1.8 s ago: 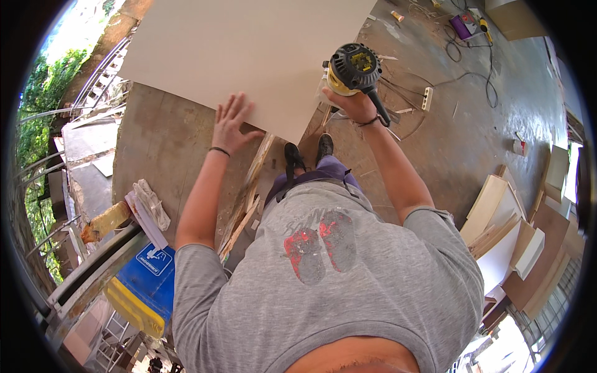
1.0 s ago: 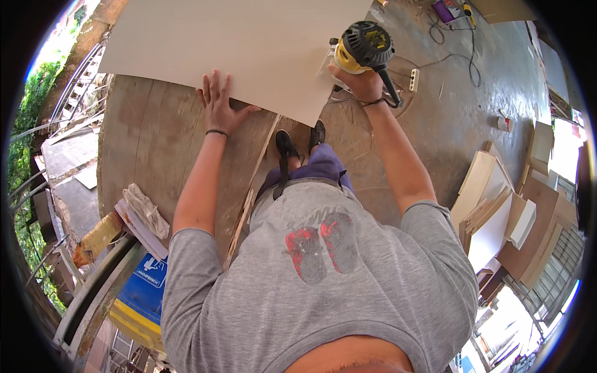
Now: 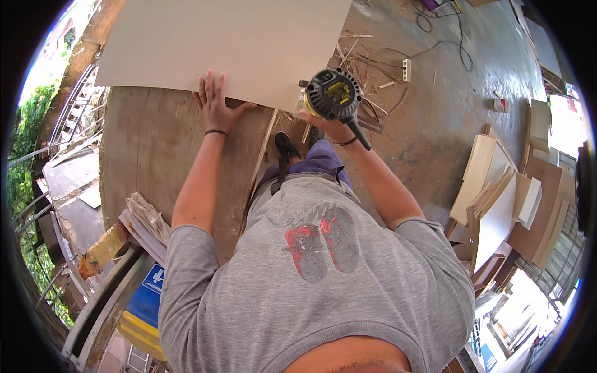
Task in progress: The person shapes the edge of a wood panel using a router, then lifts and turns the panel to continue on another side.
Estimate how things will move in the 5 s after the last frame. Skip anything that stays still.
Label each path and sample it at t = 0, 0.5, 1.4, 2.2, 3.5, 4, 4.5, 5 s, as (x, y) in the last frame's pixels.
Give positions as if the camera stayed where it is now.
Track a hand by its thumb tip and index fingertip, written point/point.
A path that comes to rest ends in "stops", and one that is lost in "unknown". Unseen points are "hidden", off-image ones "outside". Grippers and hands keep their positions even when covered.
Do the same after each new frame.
yellow and black trim router: (331, 95) (322, 105) (392, 113) (343, 60) (355, 132) (366, 117) (331, 103) (342, 62)
right hand: (302, 116)/(309, 99) (299, 127)/(310, 99) (355, 123)/(371, 106) (315, 84)/(325, 65) (320, 145)/(330, 128) (333, 128)/(344, 111) (304, 116)/(312, 102) (315, 79)/(323, 65)

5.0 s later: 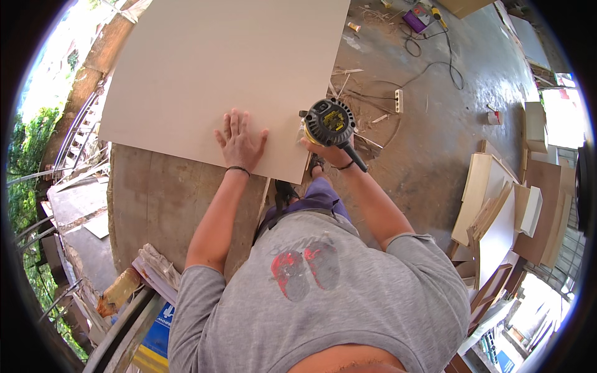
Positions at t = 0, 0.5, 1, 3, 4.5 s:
yellow and black trim router: (328, 123) (332, 112) (340, 74) outside (357, 43)
left hand: (264, 132)/(243, 112) (269, 92)/(248, 78) (268, 95)/(247, 80) (260, 113)/(245, 96) unknown
right hand: (303, 143)/(310, 128) (308, 132)/(313, 119) (316, 98)/(321, 83) outside (332, 56)/(336, 42)

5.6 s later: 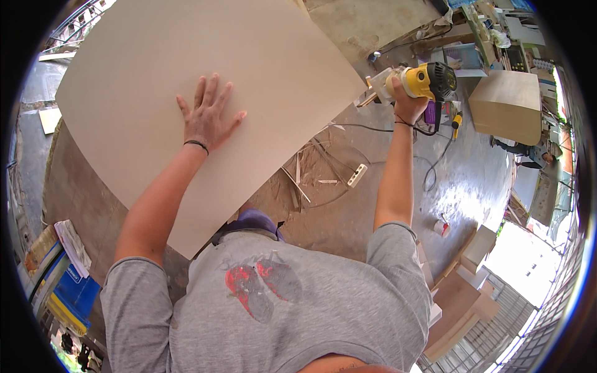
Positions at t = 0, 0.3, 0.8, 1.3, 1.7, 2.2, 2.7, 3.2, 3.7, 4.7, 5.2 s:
yellow and black trim router: (420, 83) (403, 89) (373, 112) (310, 162) (265, 201) (220, 241) (185, 265) (240, 269) (313, 265) (374, 239) (350, 168)
large beige wood panel: (205, 98) (205, 98) (205, 98) (205, 98) (205, 98) (205, 98) (205, 98) (205, 98) (205, 98) (187, 61) (189, 76)
left hand: (240, 113)/(228, 84) (240, 112)/(229, 82) (243, 107)/(231, 78) (202, 142)/(208, 128) (171, 198)/(175, 185) (169, 189)/(177, 175) (169, 182)/(176, 167) (199, 219)/(198, 196) (242, 179)/(252, 159) (348, 73)/(342, 72) (331, 59)/(328, 59)
right hand: (393, 78)/(412, 73) (372, 87)/(394, 78) (332, 114)/(356, 103) (270, 168)/(286, 155) (229, 207)/(242, 193) (200, 240)/(212, 227) (183, 262)/(192, 254) (220, 265)/(232, 258) (285, 257)/(302, 253) (350, 227)/(370, 226) (331, 165)/(347, 146)

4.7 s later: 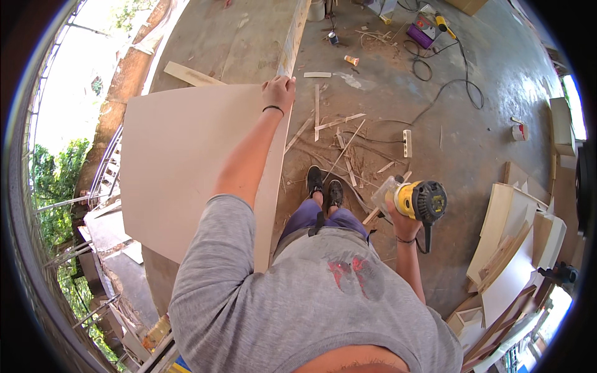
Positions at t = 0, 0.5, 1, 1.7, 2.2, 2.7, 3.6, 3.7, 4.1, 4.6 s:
yellow and black trim router: (417, 200) (342, 155) (316, 147) (322, 122) (318, 74) (332, 54) (457, 206) (461, 218) (466, 233) (453, 217)
left hand: (292, 83)/(289, 87) (269, 88)/(269, 89) (271, 91)/(270, 92) (271, 92)/(271, 92) (272, 92)/(271, 94) (270, 93)/(268, 94) (441, 227)/(482, 206) (445, 237)/(483, 221) (478, 238)/(484, 221) (465, 210)/(449, 223)
right hand: (386, 204)/(404, 190) (321, 165)/(331, 138) (293, 157)/(304, 127) (299, 133)/(305, 122) (295, 99)/(300, 86) (308, 78)/(314, 64) (434, 197)/(459, 201) (442, 208)/(463, 213) (453, 226)/(468, 230) (460, 221)/(468, 215)

